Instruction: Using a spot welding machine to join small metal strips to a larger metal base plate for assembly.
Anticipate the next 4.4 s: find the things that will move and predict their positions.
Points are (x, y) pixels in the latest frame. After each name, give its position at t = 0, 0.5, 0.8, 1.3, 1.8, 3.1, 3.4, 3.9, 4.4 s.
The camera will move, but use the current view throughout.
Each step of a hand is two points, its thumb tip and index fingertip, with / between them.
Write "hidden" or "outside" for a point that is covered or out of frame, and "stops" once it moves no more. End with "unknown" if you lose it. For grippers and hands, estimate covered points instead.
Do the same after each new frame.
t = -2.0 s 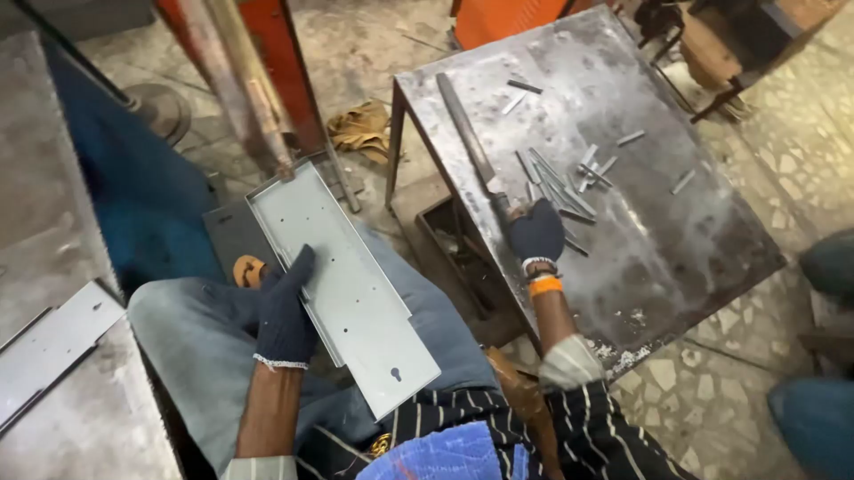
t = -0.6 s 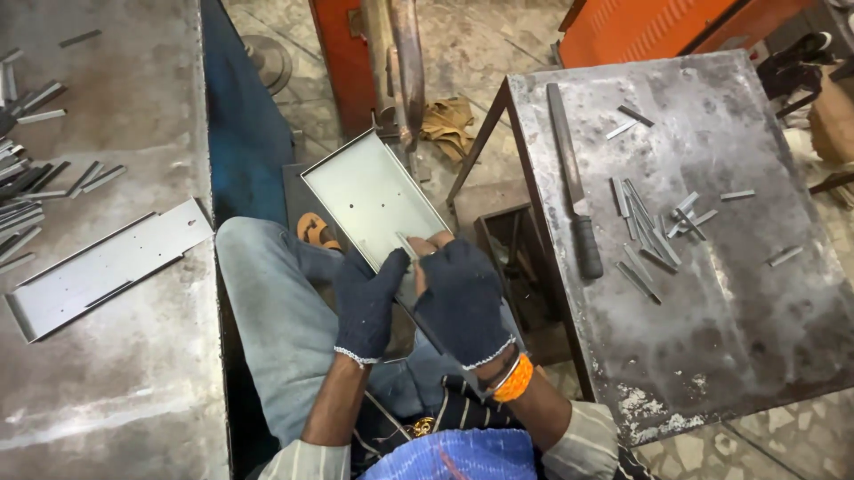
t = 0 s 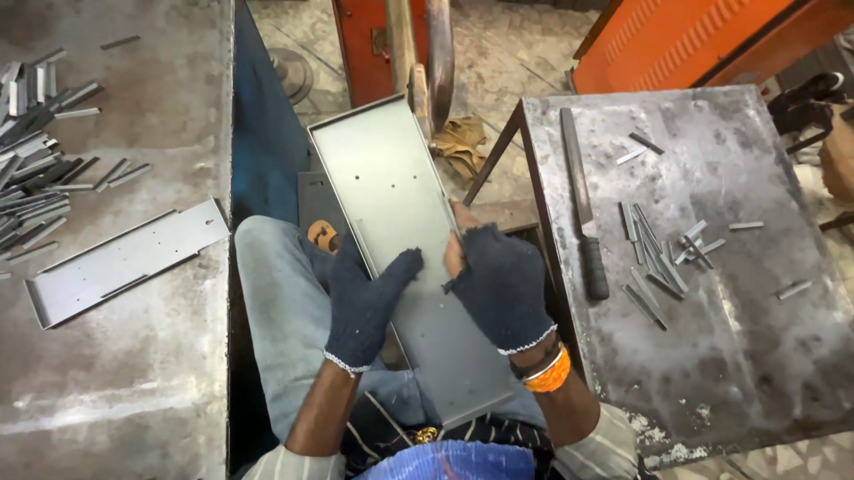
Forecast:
grey flanged metal base plate: (411, 260) (413, 235) (420, 247) (408, 189) (406, 183) outside outside outside outside
grey flanged metal base plate: hidden hidden hidden (70, 322) (70, 322) (70, 322) (70, 322) (112, 328) (148, 335)
short flat metal gauge piece: hidden hidden hidden hidden hidden (202, 434) (232, 397) (257, 349) (257, 341)
thin metal strip: (452, 221) (445, 178) (453, 188) (453, 163) (451, 168) hidden hidden hidden hidden
left hand: (413, 255)/(395, 230) (404, 203)/(399, 191) (410, 215)/(403, 197) (400, 151)/(398, 131) (394, 144)/(395, 133) outside outside (191, 294)/(185, 302) (196, 349)/(131, 311)
right hand: (450, 243)/(451, 204) (447, 190)/(466, 204) (450, 211)/(463, 216) (454, 192)/(468, 192) (450, 201)/(463, 202) (215, 438)/(239, 430) (244, 404)/(265, 396) (268, 354)/(285, 353) (266, 347)/(284, 349)

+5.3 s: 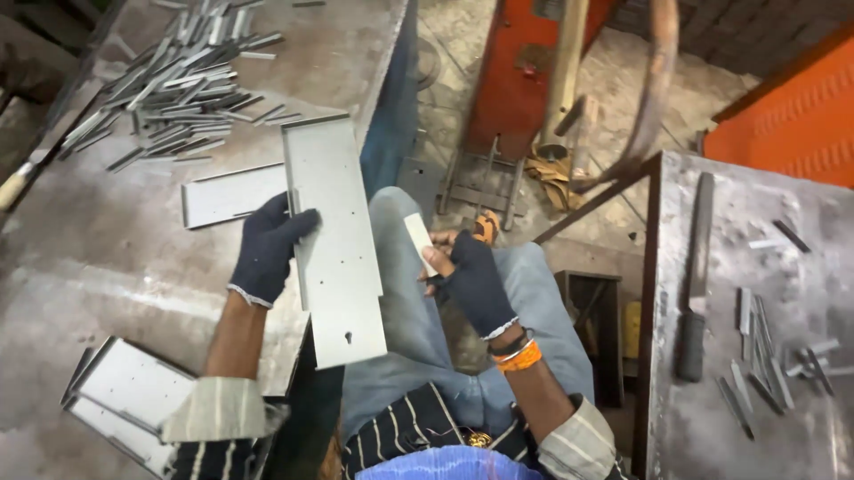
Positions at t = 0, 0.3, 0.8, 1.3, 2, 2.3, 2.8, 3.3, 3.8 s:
grey flanged metal base plate: (332, 240) (472, 279) (570, 306) (561, 308) (553, 295) (533, 283) (516, 282) (565, 266) (600, 255)
short flat metal gauge piece: (422, 244) (535, 245) hidden hidden (583, 281) (582, 279) (580, 273) hidden hidden
thin metal strip: hidden hidden hidden (772, 318) (573, 293) (539, 277) (572, 261) (610, 242) (630, 216)
left hand: (314, 216)/(314, 197) (463, 231)/(470, 222) (559, 272)/(557, 262) (541, 265)/(541, 257) (543, 287)/(542, 279) (516, 279)/(511, 267) (510, 274)/(502, 263) (550, 265)/(538, 233) (573, 227)/(565, 196)
right hand: (428, 249)/(426, 244) (543, 257)/(537, 251) (747, 383)/(775, 390) (750, 340)/(768, 359) (594, 284)/(594, 285) (545, 289)/(548, 279) (564, 283)/(569, 266) (596, 270)/(611, 232) (611, 242)/(632, 249)

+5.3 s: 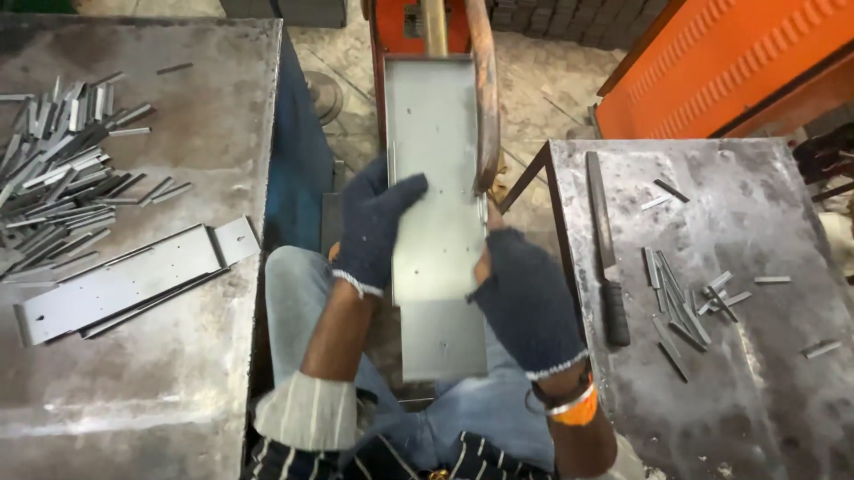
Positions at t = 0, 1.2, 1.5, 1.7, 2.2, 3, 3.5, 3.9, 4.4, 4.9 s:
grey flanged metal base plate: (438, 217) outside outside stops
grey flanged metal base plate: (123, 283) (123, 283) (123, 283) (123, 283) (171, 319) (206, 299) (408, 299) (491, 310) (491, 304) (454, 305)
grey flanged metal base plate: (167, 277) (167, 277) (167, 277) (167, 277) (211, 258) (221, 288) stops
short flat metal gauge piece: hidden (246, 454) (264, 431) (269, 418) (295, 380) (336, 319) (558, 283) (593, 290) (633, 298) (464, 315)
thin dark metal strip: (673, 361) (673, 361) (673, 361) (673, 361) (673, 361) (673, 361) (673, 361) (681, 333) (653, 303) (459, 294)
left hand: (420, 183)/(423, 162) outside (132, 453)/(87, 455) (175, 346)/(148, 326) (234, 289)/(220, 300) (195, 277)/(183, 267) (394, 264)/(396, 254) (468, 277)/(468, 268) (464, 281)/(460, 267) (440, 298)/(446, 291)
right hand: (485, 261)/(492, 259) (260, 463)/(280, 449) (276, 438)/(294, 427) (278, 428)/(294, 419) (304, 388)/(320, 382) (347, 335)/(351, 331) (553, 292)/(560, 290) (674, 328)/(699, 326) (633, 317)/(643, 326) (459, 323)/(468, 309)

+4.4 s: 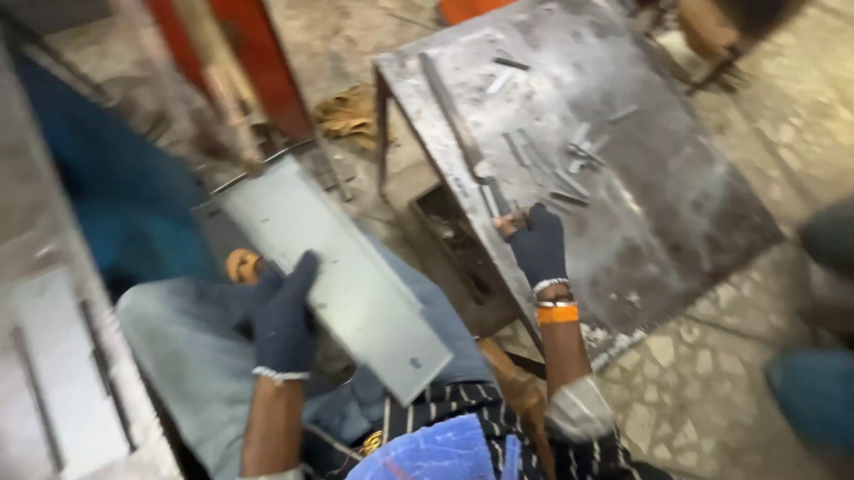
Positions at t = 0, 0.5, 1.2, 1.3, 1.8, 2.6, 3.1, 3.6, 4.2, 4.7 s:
grey flanged metal base plate: (334, 277) (217, 327) (196, 335) (207, 330) (163, 334) (171, 267) (191, 267) (137, 191) (175, 236) (78, 364)
short flat metal gauge piece: (492, 203) (292, 306) hidden hidden hidden hidden hidden hidden hidden hidden
thin dark metal strip: (502, 203) (233, 299) (231, 313) (231, 306) (236, 262) (225, 193) (241, 197) (202, 169) (237, 204) hidden
left hand: (303, 263)/(298, 249) (276, 295)/(286, 283) (277, 297)/(282, 286) (271, 298)/(276, 286) (266, 302)/(245, 273) (239, 242)/(228, 220) (248, 249)/(238, 226) (183, 165)/(177, 139) (216, 210)/(212, 183) (112, 331)/(87, 319)
right hand: (498, 222)/(510, 225) (289, 317)/(295, 298) (288, 313)/(274, 290) (291, 305)/(279, 282) (295, 273)/(278, 230) (279, 215)/(279, 196) (286, 219)/(315, 230) (268, 199)/(279, 189) (303, 257)/(312, 255) (184, 324)/(205, 315)

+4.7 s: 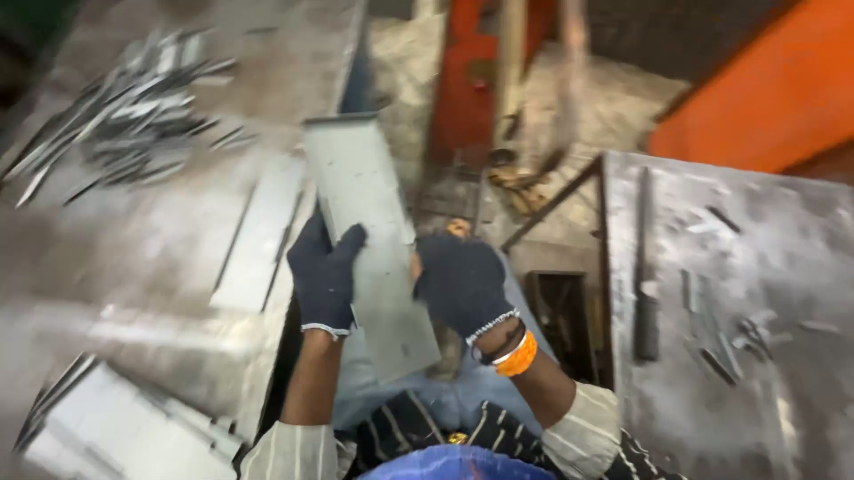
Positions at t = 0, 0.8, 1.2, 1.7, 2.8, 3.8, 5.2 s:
grey flanged metal base plate: (371, 247) (144, 425) stops
grey flanged metal base plate: (259, 233) (259, 233) (264, 240) (295, 234) (528, 296) (537, 291) (513, 277)
short flat metal gauge piece: hidden (309, 333) (346, 315) (360, 303) hidden (661, 295) hidden
thin metal strip: hidden hidden hidden hidden (735, 354) hidden (599, 250)
left hand: (362, 233)/(349, 214) (249, 307)/(219, 291) (296, 235)/(319, 233) (286, 241)/(300, 227) (507, 264)/(508, 260) (508, 265)/(508, 252) (504, 278)/(495, 254)
right hand: (415, 262)/(428, 264) (319, 345)/(333, 341) (354, 324)/(370, 329) (373, 313)/(383, 320) (706, 360)/(732, 364) (659, 303)/(664, 312) (546, 273)/(555, 249)

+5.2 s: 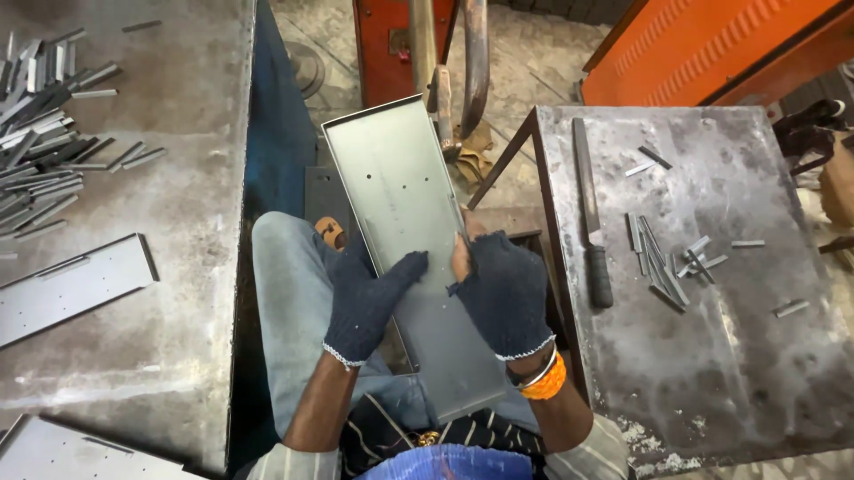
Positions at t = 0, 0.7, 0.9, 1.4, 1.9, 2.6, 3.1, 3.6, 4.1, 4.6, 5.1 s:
grey flanged metal base plate: (418, 257) (442, 217) (440, 214) (439, 176) (422, 135) (428, 184) (341, 236) outside outside stops
grey flanged metal base plate: (64, 291) (64, 291) (64, 291) (64, 291) (64, 291) (64, 291) (64, 291) (64, 291) (64, 291) (188, 277) (219, 260)
short flat metal gauge piece: hidden hidden hidden hidden hidden hidden hidden (207, 443) (225, 379) (255, 353) (278, 297)
thin metal strip: (458, 220) (472, 177) (473, 176) (474, 160) (467, 136) (471, 179) hidden hidden hidden hidden hidden
left hand: (418, 258)/(408, 235) (426, 202)/(422, 186) (427, 204)/(422, 187) (423, 161)/(423, 141) (412, 117)/(414, 103) (418, 165)/(419, 145) (345, 212)/(336, 190) outside (149, 345)/(113, 337) (230, 265)/(159, 232) (238, 255)/(181, 251)
right hand: (458, 245)/(463, 218) (465, 197)/(483, 203) (468, 197)/(484, 206) (473, 197)/(484, 195) (466, 174)/(480, 173) (466, 228)/(476, 221) (387, 202)/(411, 215) (227, 444)/(241, 425) (240, 386)/(263, 372) (265, 359)/(286, 354) (287, 304)/(293, 301)

